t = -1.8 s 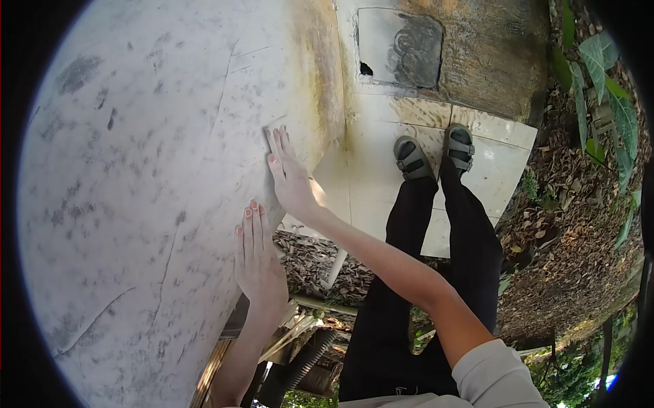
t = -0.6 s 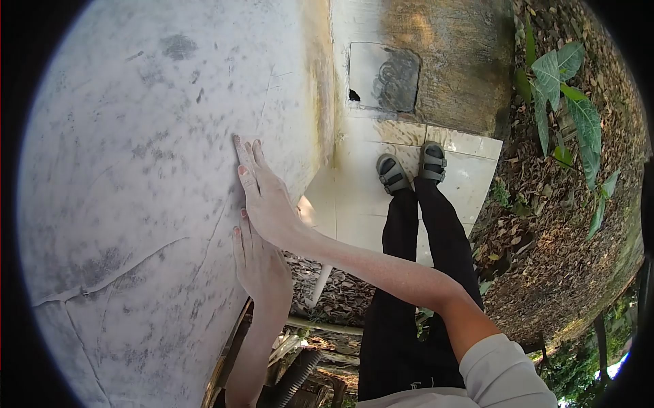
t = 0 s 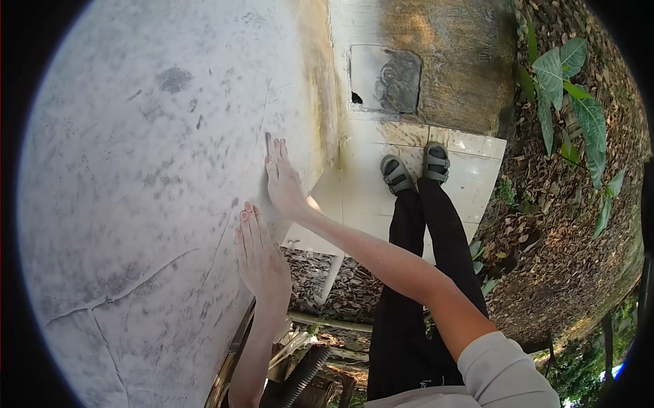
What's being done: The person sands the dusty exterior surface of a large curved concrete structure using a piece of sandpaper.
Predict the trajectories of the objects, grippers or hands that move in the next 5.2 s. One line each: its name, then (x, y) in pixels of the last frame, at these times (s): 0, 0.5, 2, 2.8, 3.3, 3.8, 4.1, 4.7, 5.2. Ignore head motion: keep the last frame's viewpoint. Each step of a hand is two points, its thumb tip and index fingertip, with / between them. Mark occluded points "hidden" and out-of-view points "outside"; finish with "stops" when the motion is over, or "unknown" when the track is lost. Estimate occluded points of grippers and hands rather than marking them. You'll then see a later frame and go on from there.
small folded piece of sandpaper: (271, 144) (283, 130) (298, 126) (314, 109) (311, 129) (315, 137) (324, 151) (325, 138) (324, 85)
left hand: (272, 246)/(256, 208) (273, 213)/(259, 172) (273, 176)/(273, 131) (271, 176)/(270, 133) (273, 167)/(273, 130) stops
right hand: (266, 158)/(273, 136) (282, 142)/(281, 124) (295, 135)/(299, 126) (309, 111)/(312, 112) (305, 133)/(308, 133) (309, 138)/(313, 142) (318, 151)/(319, 159) (318, 133)/(323, 135) (317, 82)/(316, 88)

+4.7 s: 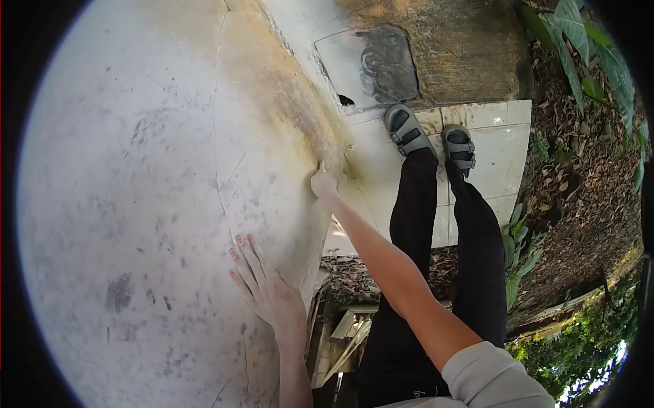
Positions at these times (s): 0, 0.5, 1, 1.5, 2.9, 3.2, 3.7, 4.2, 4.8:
small folded piece of sandpaper: (324, 167) (294, 120) (286, 101) (281, 97) (273, 121) (295, 208) (299, 199) (238, 224) (194, 388)
right hand: (313, 167)/(321, 162) (283, 123)/(287, 125) (272, 105)/(283, 100) (271, 109)/(280, 106) (271, 135)/(275, 125) (295, 231)/(292, 208) (303, 220)/(298, 200) (248, 255)/(240, 224) (214, 406)/(190, 380)

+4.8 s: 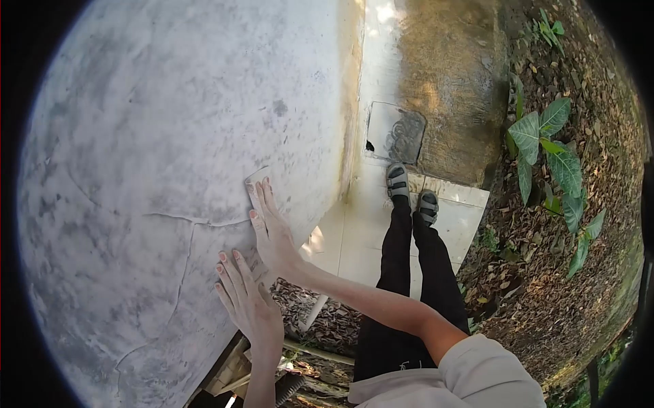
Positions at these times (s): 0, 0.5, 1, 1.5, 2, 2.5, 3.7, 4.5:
small folded piece of sandpaper: (257, 182) (220, 252) (203, 270) (195, 313) (191, 319) (179, 318) (129, 220) outside
left hand: (255, 290)/(235, 253) (221, 348)/(189, 319) (209, 351)/(178, 321) (202, 377)/(176, 356) (197, 377)/(171, 361) (195, 376)/(166, 362) unknown
right hand: (253, 207)/(255, 178) (218, 278)/(214, 239) (199, 294)/(206, 250) (200, 335)/(196, 295) (198, 342)/(194, 304) (185, 341)/(180, 297) (122, 250)/(135, 187) (111, 20)/outside

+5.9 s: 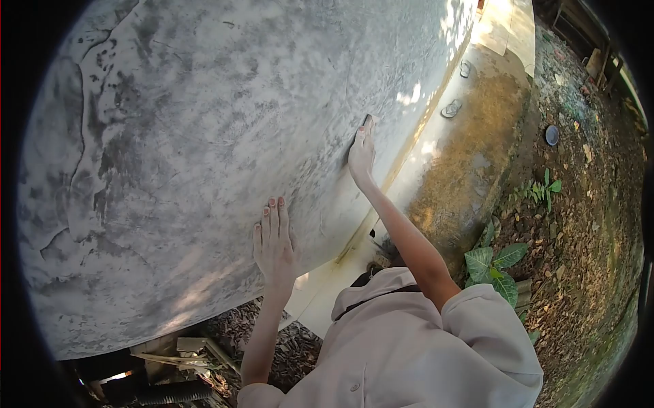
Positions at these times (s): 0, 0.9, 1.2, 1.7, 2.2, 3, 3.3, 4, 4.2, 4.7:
small folded piece of sandpaper: (368, 123) (298, 169) (289, 187) (284, 169) (317, 108) (356, 71) (349, 88) (365, 84) (390, 46) outside
left hand: (291, 230)/(282, 200) (245, 253)/(208, 248) (252, 250)/(212, 245) (251, 255)/(215, 244) (258, 232)/(218, 229) (280, 190)/(234, 192) unknown
right hand: (358, 132)/(366, 121) (289, 185)/(303, 152) (278, 208)/(294, 173) (274, 190)/(290, 153) (303, 122)/(323, 90) (347, 87)/(359, 60) (340, 105)/(349, 82) (357, 98)/(367, 74) (383, 48)/(394, 39) (315, 7)/outside

